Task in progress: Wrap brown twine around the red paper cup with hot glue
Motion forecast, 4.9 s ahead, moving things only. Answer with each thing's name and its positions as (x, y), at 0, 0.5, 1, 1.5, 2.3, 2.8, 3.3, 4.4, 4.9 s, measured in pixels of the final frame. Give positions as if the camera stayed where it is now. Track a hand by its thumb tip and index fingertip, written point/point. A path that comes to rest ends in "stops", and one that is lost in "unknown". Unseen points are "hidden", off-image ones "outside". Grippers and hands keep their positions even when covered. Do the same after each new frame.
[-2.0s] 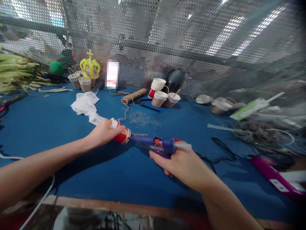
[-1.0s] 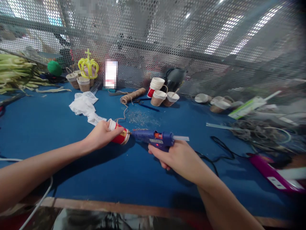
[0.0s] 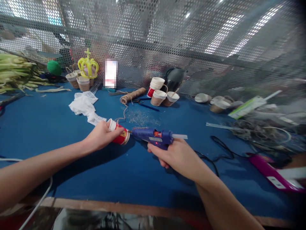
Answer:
right hand: (183, 146)/(185, 156) (182, 148)/(188, 158) (183, 147)/(187, 158) (181, 144)/(184, 154) (182, 145)/(185, 154) (183, 148)/(188, 159) (183, 152)/(192, 164) (181, 145)/(186, 155) (183, 150)/(193, 163)

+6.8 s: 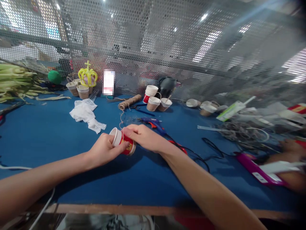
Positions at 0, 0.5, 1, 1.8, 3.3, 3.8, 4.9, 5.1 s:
red paper cup: (124, 142) (127, 144) (128, 146) (128, 146) (132, 145) (132, 144) (124, 136) (125, 134)
brown twine strand: (132, 121) (140, 123) (142, 125) (145, 126) (138, 124) (137, 125) (128, 121) (127, 120)
left hand: (161, 145)/(151, 154) (165, 143)/(161, 147) (165, 145)/(161, 149) (164, 142)/(159, 148) (166, 149)/(165, 156) (167, 149)/(164, 155) (159, 133)/(162, 136) (161, 134)/(163, 135)

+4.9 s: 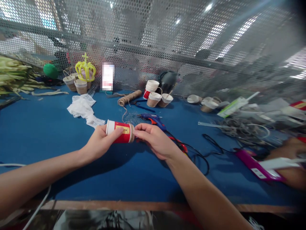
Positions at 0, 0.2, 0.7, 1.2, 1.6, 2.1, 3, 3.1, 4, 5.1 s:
red paper cup: (121, 132) (122, 131) (121, 134) (125, 142) (125, 146) (123, 144) (122, 140) (122, 140) stops
blue hot glue gun: (153, 119) (153, 119) (153, 119) (153, 119) (153, 119) (153, 119) (156, 114) (157, 114) (167, 131) (162, 142)
brown twine strand: (125, 116) (124, 115) (122, 117) (126, 119) (120, 120) (121, 117) stops
left hand: (158, 129)/(161, 132) (160, 130)/(162, 132) (161, 135)/(161, 137) (164, 143)/(158, 152) (164, 141)/(153, 151) (163, 140)/(158, 147) (161, 135)/(155, 143) stops
right hand: (165, 134)/(166, 135) (168, 134)/(170, 136) (174, 126)/(167, 128) (169, 126)/(162, 130) (165, 132)/(156, 132) (171, 126)/(166, 123) (195, 124)/(188, 124) (195, 123)/(189, 123) (191, 143)/(196, 150) (187, 149)/(192, 158)

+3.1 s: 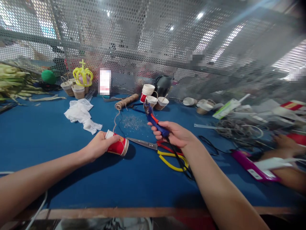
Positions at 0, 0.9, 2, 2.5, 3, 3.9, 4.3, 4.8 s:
blue hot glue gun: (153, 118) (161, 135) (156, 145) (156, 146) (156, 146) (156, 148) stops
right hand: (190, 126)/(183, 126) (185, 146)/(190, 153) (181, 152)/(186, 161) (182, 154)/(183, 159) (182, 153)/(191, 164) (183, 154)/(182, 160) stops

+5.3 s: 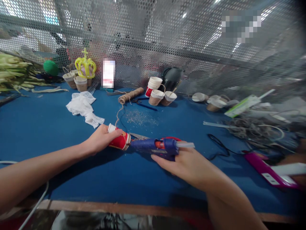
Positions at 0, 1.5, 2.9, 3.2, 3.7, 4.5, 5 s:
blue hot glue gun: (157, 147) (159, 143) (156, 138) (156, 137) (158, 141) (159, 143) (159, 145)
right hand: (188, 154)/(189, 161) (188, 150)/(199, 164) (187, 146)/(200, 161) (185, 145)/(200, 160) (188, 149)/(200, 163) (189, 149)/(194, 161) (189, 152)/(192, 161)

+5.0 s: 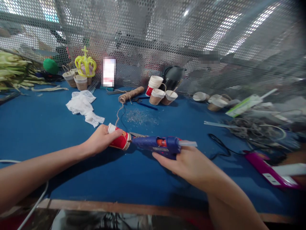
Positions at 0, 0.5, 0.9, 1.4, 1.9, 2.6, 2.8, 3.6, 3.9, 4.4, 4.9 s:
blue hot glue gun: (159, 144) (159, 145) (159, 141) (156, 138) (155, 138) (159, 145) (158, 147) (155, 136) (159, 126) (167, 110) (157, 112)
left hand: (158, 134)/(150, 143) (157, 133)/(152, 143) (158, 134)/(150, 144) (158, 135)/(149, 144) (158, 135)/(149, 144) (158, 134)/(155, 144) (158, 134)/(156, 145) (158, 134)/(148, 143) (157, 133)/(149, 143) stops
right hand: (190, 151)/(192, 161) (189, 152)/(191, 161) (189, 148)/(201, 162) (186, 145)/(200, 159) (186, 145)/(195, 157) (189, 153)/(190, 161) (189, 155)/(188, 161) (184, 145)/(199, 160) (186, 140)/(198, 151) (198, 114)/(202, 121) (190, 116)/(193, 121)

